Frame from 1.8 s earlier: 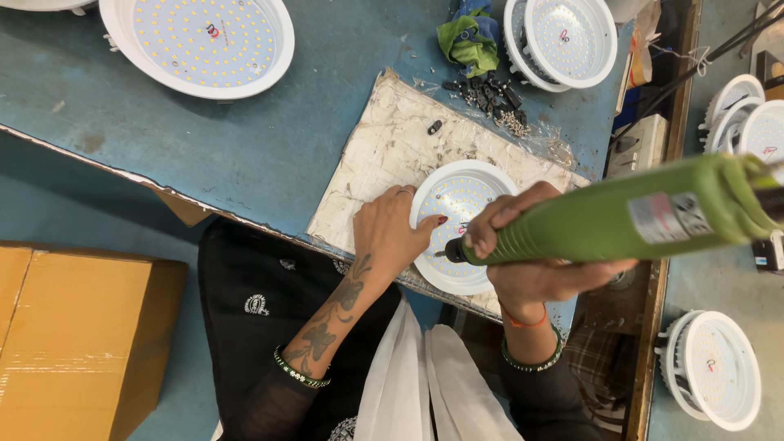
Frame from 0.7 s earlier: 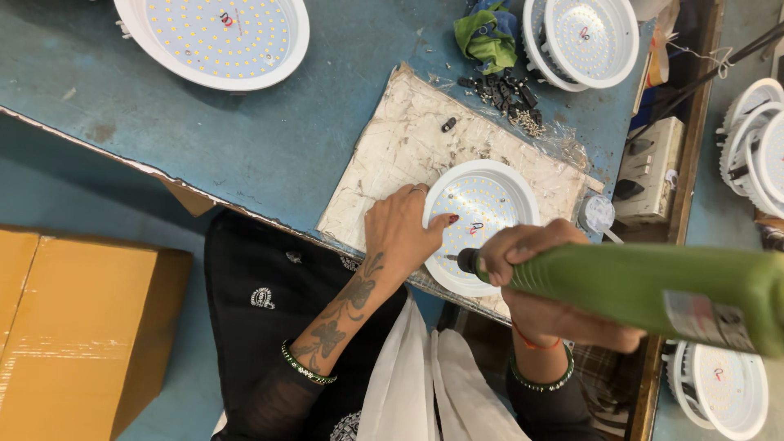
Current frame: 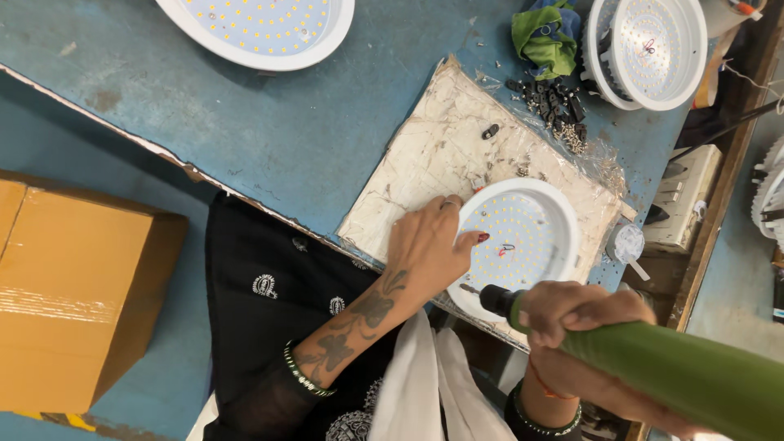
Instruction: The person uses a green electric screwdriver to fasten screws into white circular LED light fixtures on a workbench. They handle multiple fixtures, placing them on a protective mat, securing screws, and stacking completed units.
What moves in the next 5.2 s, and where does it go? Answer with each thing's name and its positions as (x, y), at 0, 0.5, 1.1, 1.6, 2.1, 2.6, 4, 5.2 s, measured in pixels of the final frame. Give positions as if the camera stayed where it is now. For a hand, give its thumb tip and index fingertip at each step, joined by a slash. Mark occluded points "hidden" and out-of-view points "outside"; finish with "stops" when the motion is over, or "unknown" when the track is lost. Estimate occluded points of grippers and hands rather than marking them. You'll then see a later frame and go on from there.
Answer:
green electric screwdriver: (649, 365) (674, 380) (688, 381) (772, 386) outside outside (752, 283) (714, 191)
left hand: (481, 238)/(455, 222) (479, 238)/(455, 222) (467, 217)/(451, 215) (463, 291)/(470, 279) (483, 245)/(506, 196) (544, 267)/(547, 260) (486, 184)/(486, 174) (476, 187)/(476, 173)
right hand: outside/(581, 323) outside/(635, 348) outside/(652, 362) outside/(747, 378) outside/(750, 316) outside/(738, 308) (765, 327)/(651, 258) (755, 237)/(625, 214)

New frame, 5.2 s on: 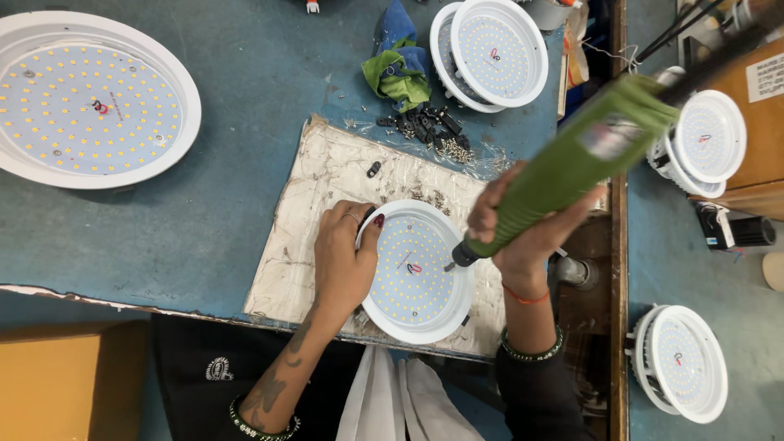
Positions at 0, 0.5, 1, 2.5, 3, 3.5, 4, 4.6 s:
green electric screwdriver: (564, 174) (580, 240) (673, 318) (630, 308) (607, 301) (673, 322) (673, 323) (681, 331)
small metal screw: hidden hidden hidden hidden hidden (443, 295) (451, 303) (456, 306)
left hand: (373, 223)/(373, 209) (376, 226)/(374, 210) (371, 229)/(371, 210) (319, 182)/(321, 171) (326, 189)/(317, 190) (432, 295)/(435, 264) (437, 302)/(444, 265) (446, 307)/(461, 272)
right hand: (605, 206)/(505, 212) (622, 285)/(517, 246) (752, 382)/(628, 302) (702, 338)/(631, 305) (642, 275)/(612, 299) outside/(653, 310) outside/(634, 307) outside/(632, 306)

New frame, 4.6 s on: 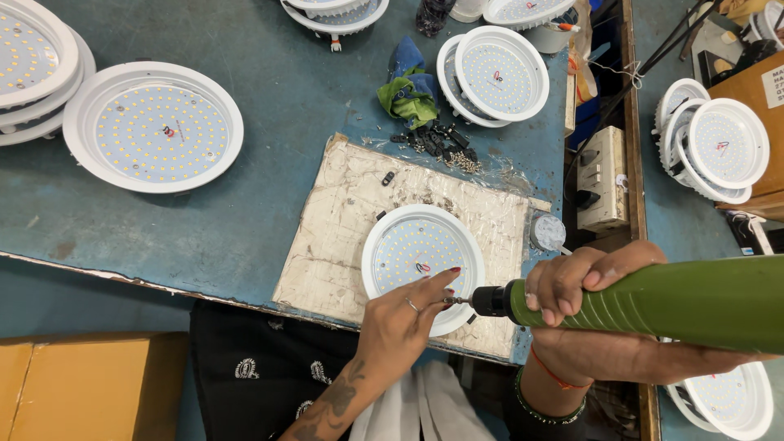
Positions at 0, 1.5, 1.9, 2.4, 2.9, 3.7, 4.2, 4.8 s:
green electric screwdriver: (643, 303) (617, 255) (610, 246) (624, 250) (620, 250) (613, 252) (611, 236) (608, 244)
small metal screw: (450, 300) (464, 267) (463, 264) (463, 263) (463, 264) (471, 274) stops
left hand: (441, 302)/(452, 266) (461, 342)/(446, 286) (466, 336)/(446, 282) (466, 337)/(445, 283) (468, 336)/(446, 283) (468, 341)/(446, 288) stops
right hand: (742, 366)/(607, 288) (647, 305)/(542, 249) (640, 294)/(535, 245) (644, 296)/(546, 243) (658, 298)/(542, 248) (658, 301)/(543, 250) (641, 275)/(532, 241) (646, 286)/(536, 245)

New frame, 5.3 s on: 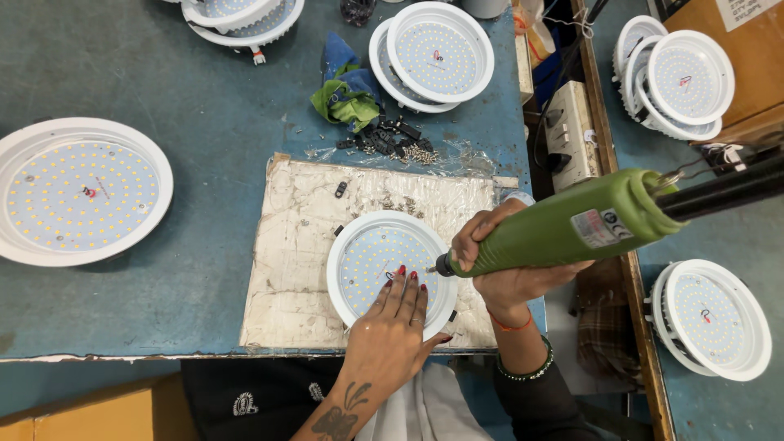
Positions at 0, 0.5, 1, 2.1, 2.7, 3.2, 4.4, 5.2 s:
green electric screwdriver: (557, 228) (547, 235) (533, 258) (546, 228) (554, 228) (548, 236) (545, 241) (517, 190)
left hand: (446, 337)/(417, 289) (445, 339)/(416, 290) (446, 346)/(418, 296) (447, 341)/(419, 293) (449, 339)/(419, 289) (449, 340)/(418, 290) (448, 337)/(418, 291) (342, 259)/(334, 243)
right hand: (598, 271)/(487, 239) (587, 276)/(484, 238) (573, 304)/(477, 253) (585, 264)/(482, 239) (590, 275)/(484, 236) (588, 285)/(480, 239) (576, 290)/(478, 246) (554, 227)/(457, 198)

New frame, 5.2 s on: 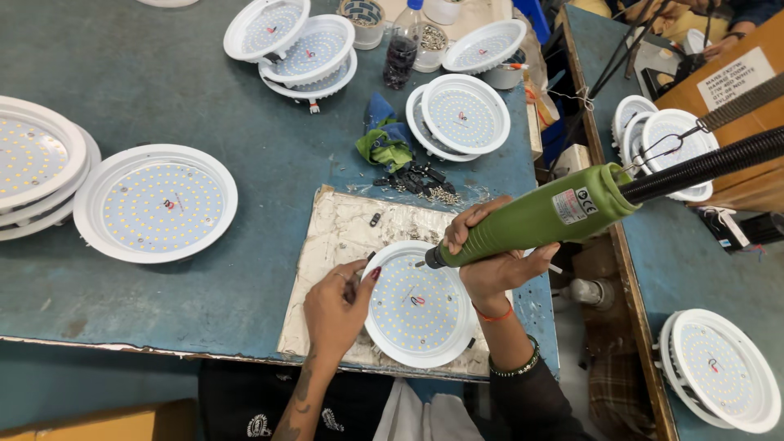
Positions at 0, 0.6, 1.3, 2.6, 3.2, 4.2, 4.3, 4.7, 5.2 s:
green electric screwdriver: (534, 218) (530, 215) (507, 205) (516, 248) (503, 256) (591, 321) (591, 323) (597, 325) (568, 311)
white circular LED light fixture: (418, 303) (416, 300) (417, 298) (420, 306) (413, 303) (413, 301) (414, 302) (416, 299) (421, 286)
left hand: (372, 278)/(364, 263) (375, 279)/(369, 261) (373, 280)/(367, 269) (375, 277)/(370, 263) (372, 272)/(369, 256) (368, 278)/(365, 256) (368, 277)/(365, 258) (370, 277)/(366, 259) (374, 269)/(372, 246)
right hand: (567, 248)/(482, 224) (555, 245)/(471, 223) (532, 225)/(451, 216) (542, 293)/(442, 266) (507, 306)/(425, 265) (621, 378)/(504, 325) (618, 380)/(505, 327) (626, 382)/(508, 320) (600, 346)/(493, 305)

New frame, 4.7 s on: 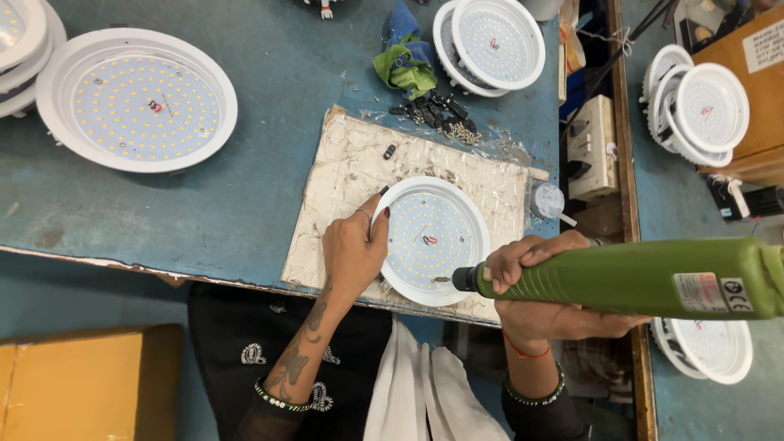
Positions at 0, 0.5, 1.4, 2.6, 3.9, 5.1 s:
green electric screwdriver: (622, 278) (592, 262) (624, 252) outside (664, 252) (617, 256)
white circular LED light fixture: (430, 240) (436, 227) (443, 244) (138, 79) (412, 265) (428, 262)
left hand: (383, 213)/(379, 194) (389, 204)/(387, 180) (408, 215)/(403, 196) (76, 112)/outside (411, 199)/(410, 198) (434, 277)/(436, 268)
right hand: (656, 335)/(533, 266) (638, 298)/(522, 250) (684, 291)/(573, 254) (554, 192)/(533, 222) (762, 305)/(660, 247) (671, 306)/(554, 242)

